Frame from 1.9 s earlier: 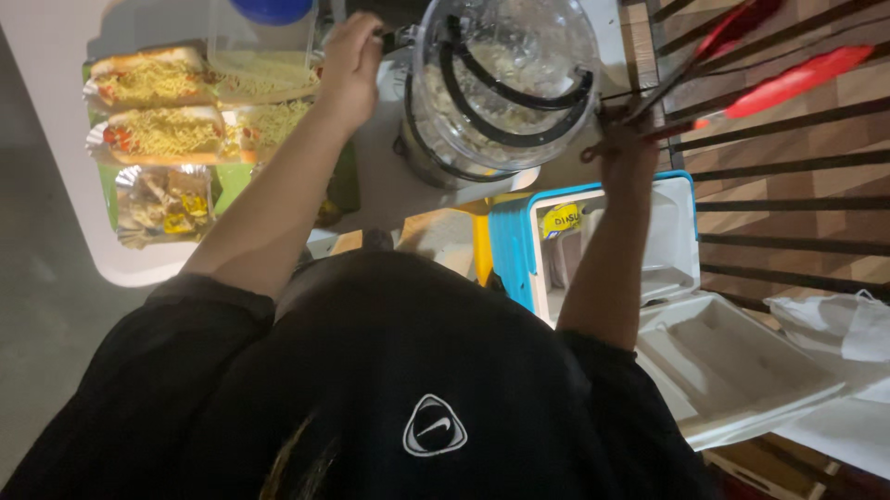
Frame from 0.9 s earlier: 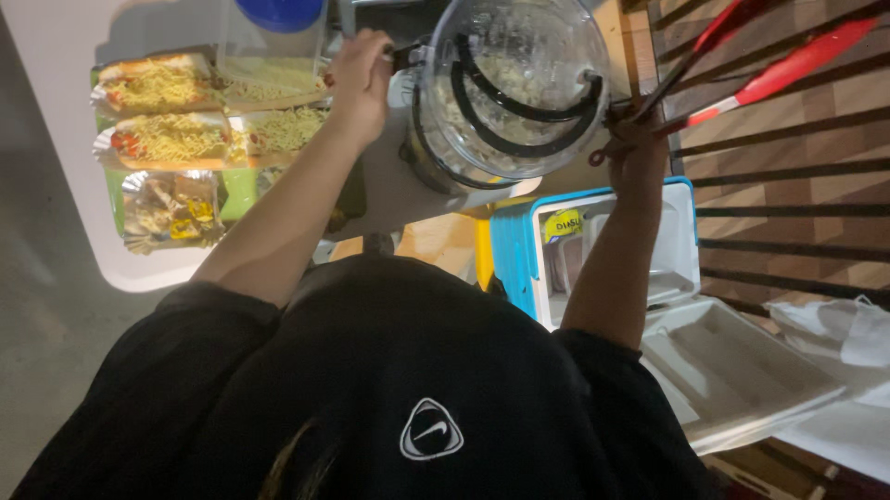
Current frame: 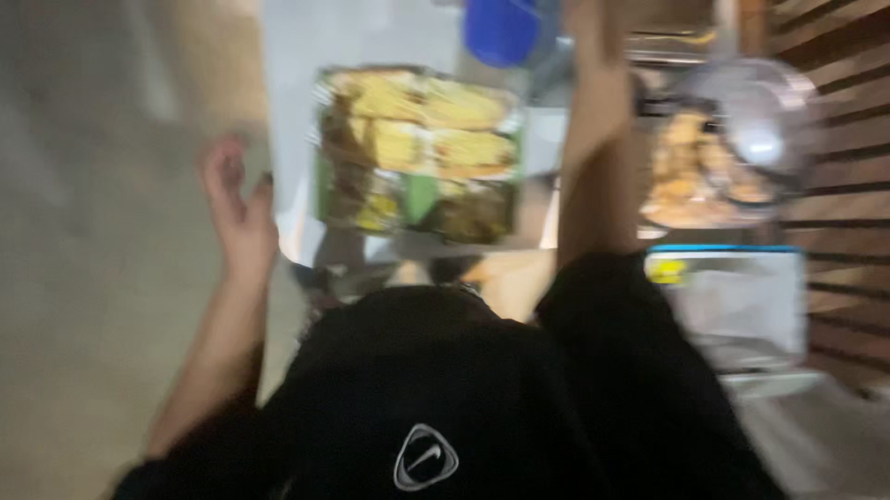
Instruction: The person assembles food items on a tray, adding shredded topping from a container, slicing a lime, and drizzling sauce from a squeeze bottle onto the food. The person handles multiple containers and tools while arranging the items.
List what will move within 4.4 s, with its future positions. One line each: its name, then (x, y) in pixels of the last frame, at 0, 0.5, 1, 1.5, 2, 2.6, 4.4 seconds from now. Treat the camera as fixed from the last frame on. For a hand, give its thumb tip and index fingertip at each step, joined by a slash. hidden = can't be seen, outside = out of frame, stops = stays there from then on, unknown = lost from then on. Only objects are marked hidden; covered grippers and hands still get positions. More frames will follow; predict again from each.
green tray of hot dogs and dumplings: (420, 156) (420, 156) (404, 164) (365, 122) (386, 121) (382, 109) (382, 109)
left hand: (268, 185)/(239, 147) (251, 190)/(255, 163) (319, 129)/(324, 100) (333, 0)/outside (403, 23)/outside outside outside

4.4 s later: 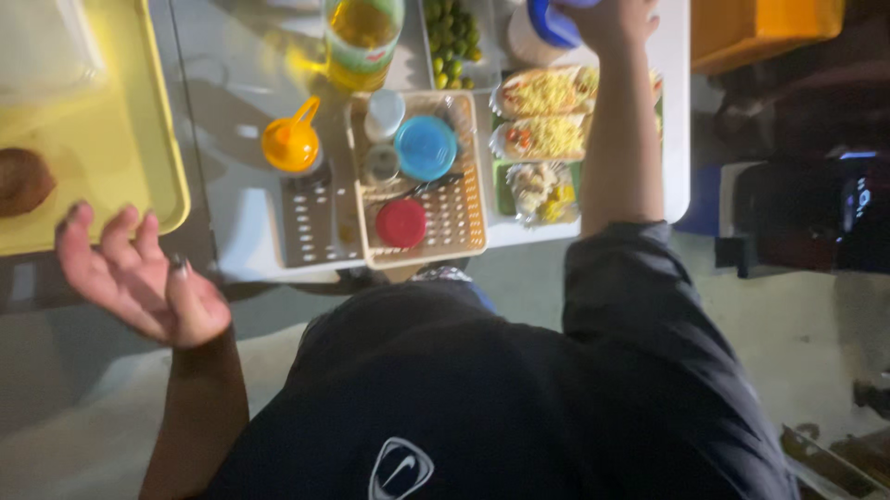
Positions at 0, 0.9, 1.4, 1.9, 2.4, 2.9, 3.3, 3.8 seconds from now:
large plastic jar of golden topping: hidden (536, 39) (536, 13) (536, 170) (536, 179) (528, 216) (545, 191) (512, 202)
dark blue jar lid: hidden (544, 9) outside (597, 138) (626, 151) (598, 213) (606, 176) (579, 187)
left hand: (179, 265)/(69, 232) (428, 243)/(366, 220) (480, 204)/(459, 170) (506, 180)/(526, 135) (494, 204)/(503, 162) (514, 213)/(558, 174) (542, 248)/(528, 161) (502, 194)/(534, 152)

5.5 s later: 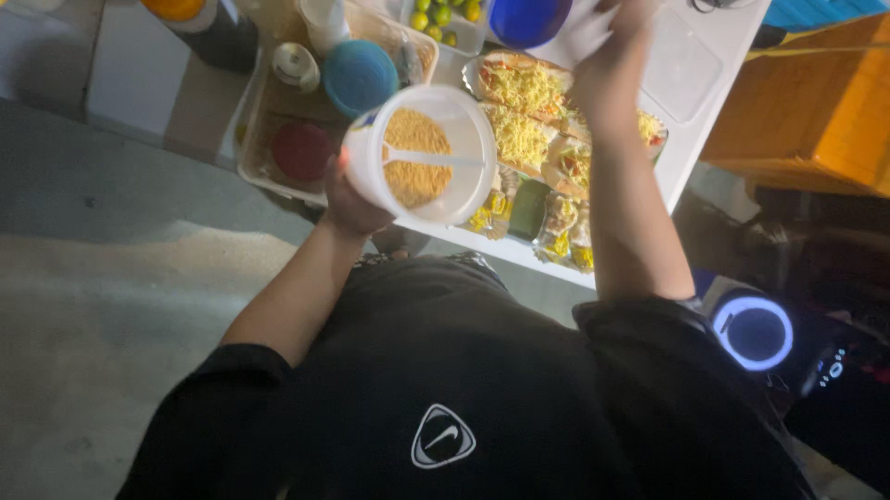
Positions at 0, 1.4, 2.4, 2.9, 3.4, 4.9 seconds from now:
large plastic jar of golden topping: (417, 156) (415, 152) (380, 157) (410, 162) (472, 174) (456, 169)
white plastic spoon: (424, 158) (531, 169) (526, 206) (537, 186) (505, 198) (575, 251)
left hand: (331, 153)/(393, 118) (348, 149)/(398, 128) (303, 159)/(360, 124) (340, 157)/(394, 137) (414, 153)/(462, 151) (399, 148)/(450, 138)

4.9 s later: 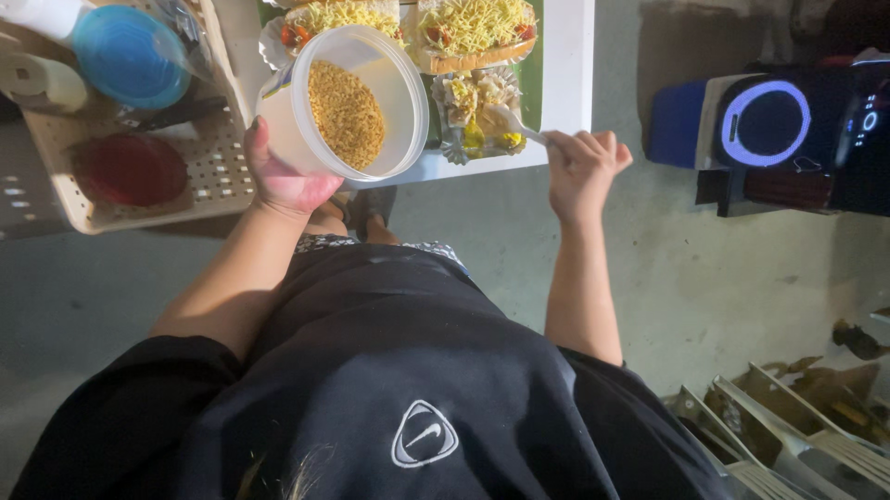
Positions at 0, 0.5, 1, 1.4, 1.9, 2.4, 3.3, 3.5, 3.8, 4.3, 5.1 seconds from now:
large plastic jar of golden topping: (341, 107) (332, 107) (324, 151) (144, 258) (118, 231) (133, 177) (24, 241) (57, 255) (39, 241) (38, 182) (27, 143)
white plastic spoon: (526, 131) (544, 128) (254, 188) (16, 265) (16, 265) (16, 265) hidden hidden hidden hidden hidden
small jar with light blue lid: (132, 58) (132, 58) (132, 58) (132, 58) (132, 58) (132, 58) (132, 58) (132, 58) (132, 58) (132, 58) (184, 40)
left hand: (255, 119)/(317, 74) (242, 125)/(309, 79) (206, 160)/(286, 115) (31, 262)/(103, 191) outside/(47, 195) (6, 225)/(60, 164) outside outside outside outside (102, 263)/(5, 218)
right hand: (553, 147)/(549, 139) (569, 149)/(564, 142) (329, 158)/(291, 142) (213, 127)/(164, 91) outside outside outside outside outside (6, 239)/outside (249, 94)/outside

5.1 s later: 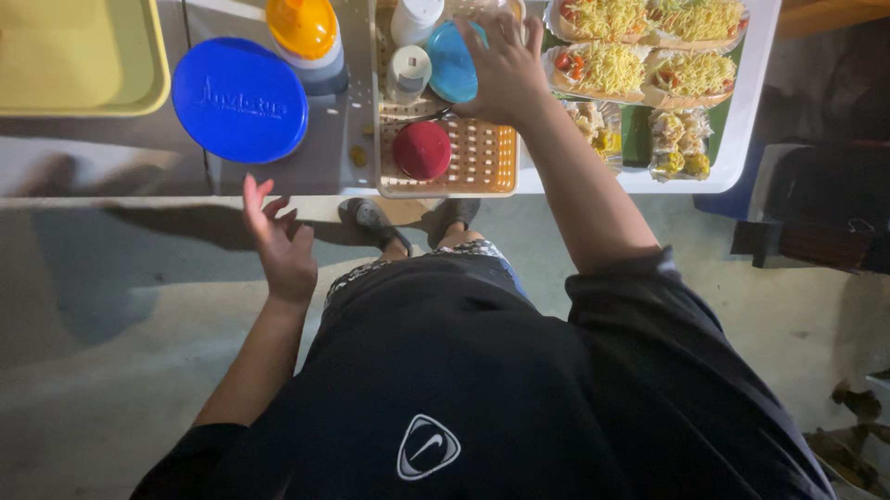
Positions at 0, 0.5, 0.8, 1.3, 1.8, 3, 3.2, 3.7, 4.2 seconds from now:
small jar with light blue lid: (459, 61) (478, 48) (487, 99) (503, 146) (466, 151) (458, 60) stops
small black knife: (431, 115) (431, 115) (431, 115) (431, 115) (431, 115) (431, 115) (431, 115) (456, 107) hidden
left hand: (307, 232)/(252, 180) (396, 188)/(395, 152) (441, 109)/(492, 69) (486, 127)/(523, 77) (419, 140)/(468, 100) (422, 158)/(416, 126) (419, 161)/(416, 129) (429, 118)/(436, 74) outside
right hand: (458, 108)/(460, 18) (468, 111)/outside (498, 161)/(506, 21) (516, 194)/(483, 136) (492, 202)/(448, 118) (455, 111)/outside (442, 105)/outside (469, 125)/(467, 114) (470, 131)/(472, 124)

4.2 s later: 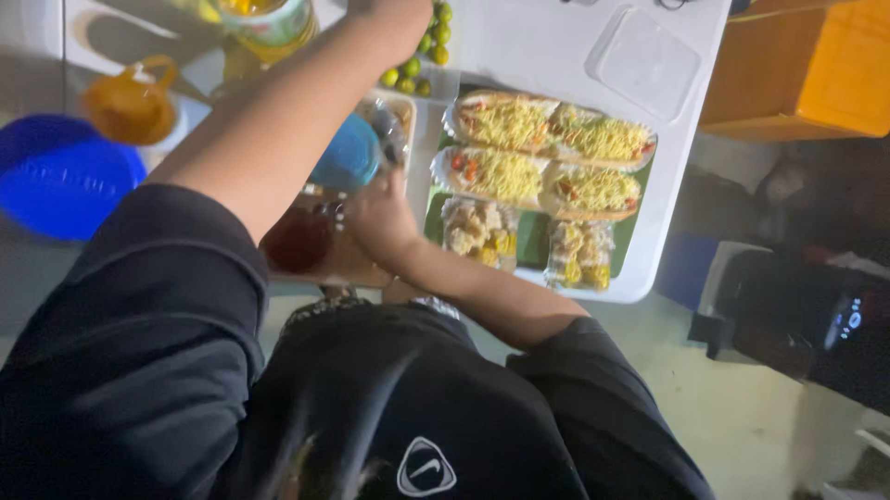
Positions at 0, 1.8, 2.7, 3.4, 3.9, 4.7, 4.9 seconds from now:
small black knife: hidden (435, 240) (386, 257) (426, 302) (429, 303) (418, 299) (415, 291)
right hand: (363, 215)/(369, 207) (480, 254)/(477, 236) (394, 263)/(390, 244) (438, 314)/(442, 281) (441, 300)/(443, 277) (426, 303)/(431, 271) (420, 296)/(427, 264)

